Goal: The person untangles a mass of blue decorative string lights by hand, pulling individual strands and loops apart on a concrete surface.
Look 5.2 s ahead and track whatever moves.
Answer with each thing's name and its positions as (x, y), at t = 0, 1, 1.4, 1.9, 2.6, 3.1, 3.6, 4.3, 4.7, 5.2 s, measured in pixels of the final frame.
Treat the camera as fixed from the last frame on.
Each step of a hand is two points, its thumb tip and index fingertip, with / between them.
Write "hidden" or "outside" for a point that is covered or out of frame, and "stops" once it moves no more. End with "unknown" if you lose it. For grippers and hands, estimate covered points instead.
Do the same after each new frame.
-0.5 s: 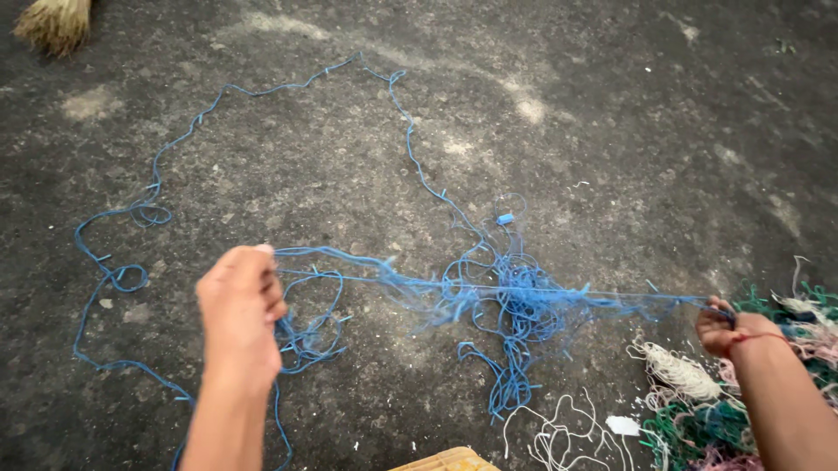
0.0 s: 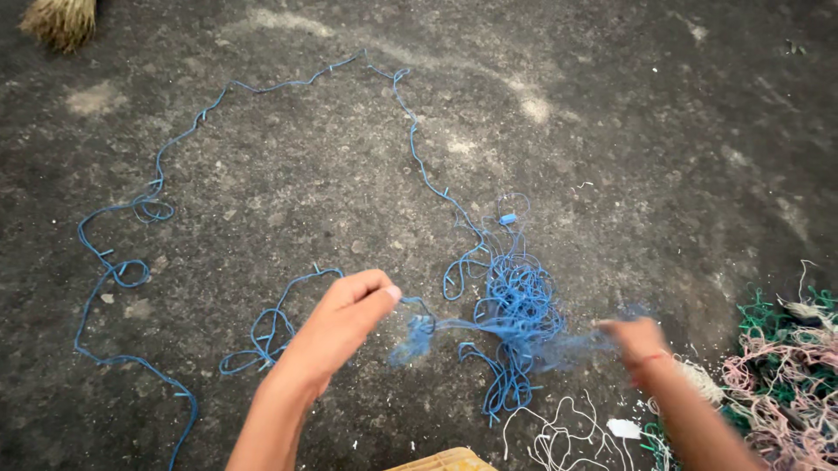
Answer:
blue string lights: (511, 314) (505, 310) (512, 308) (505, 307) (505, 308) (514, 300) (509, 301) (508, 305) (521, 324) (527, 332)
left hand: (394, 291)/(389, 313) (408, 282)/(370, 311) (415, 281)/(374, 309) (300, 244)/(275, 278) (402, 267)/(388, 303) (446, 297)/(442, 329) (414, 320)/(415, 320) (418, 343)/(435, 319) (383, 375)/(380, 352) (287, 379)/(284, 380)
right hand: (605, 334)/(606, 331) (456, 369)/(450, 328) (452, 358)/(452, 343) (539, 315)/(538, 327) (557, 328)/(555, 329) (438, 361)/(426, 299) (479, 348)/(473, 349) (511, 329)/(497, 344) (601, 288)/(610, 311) (584, 304)/(587, 317)

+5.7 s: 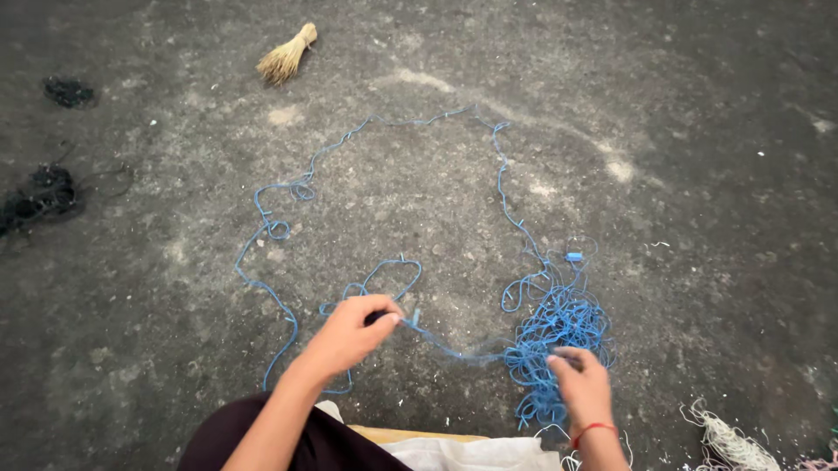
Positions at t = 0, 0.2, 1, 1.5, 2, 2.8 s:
left hand: (395, 319)/(396, 319) (411, 336)/(412, 338) (430, 367)/(437, 360) (432, 374)/(439, 364) (429, 370)/(437, 362) (435, 366)/(436, 366)
right hand: (553, 358)/(558, 349) (502, 370)/(517, 343) (454, 370)/(453, 371) (456, 363)/(456, 366) (455, 377)/(446, 357) (466, 372)/(466, 353)

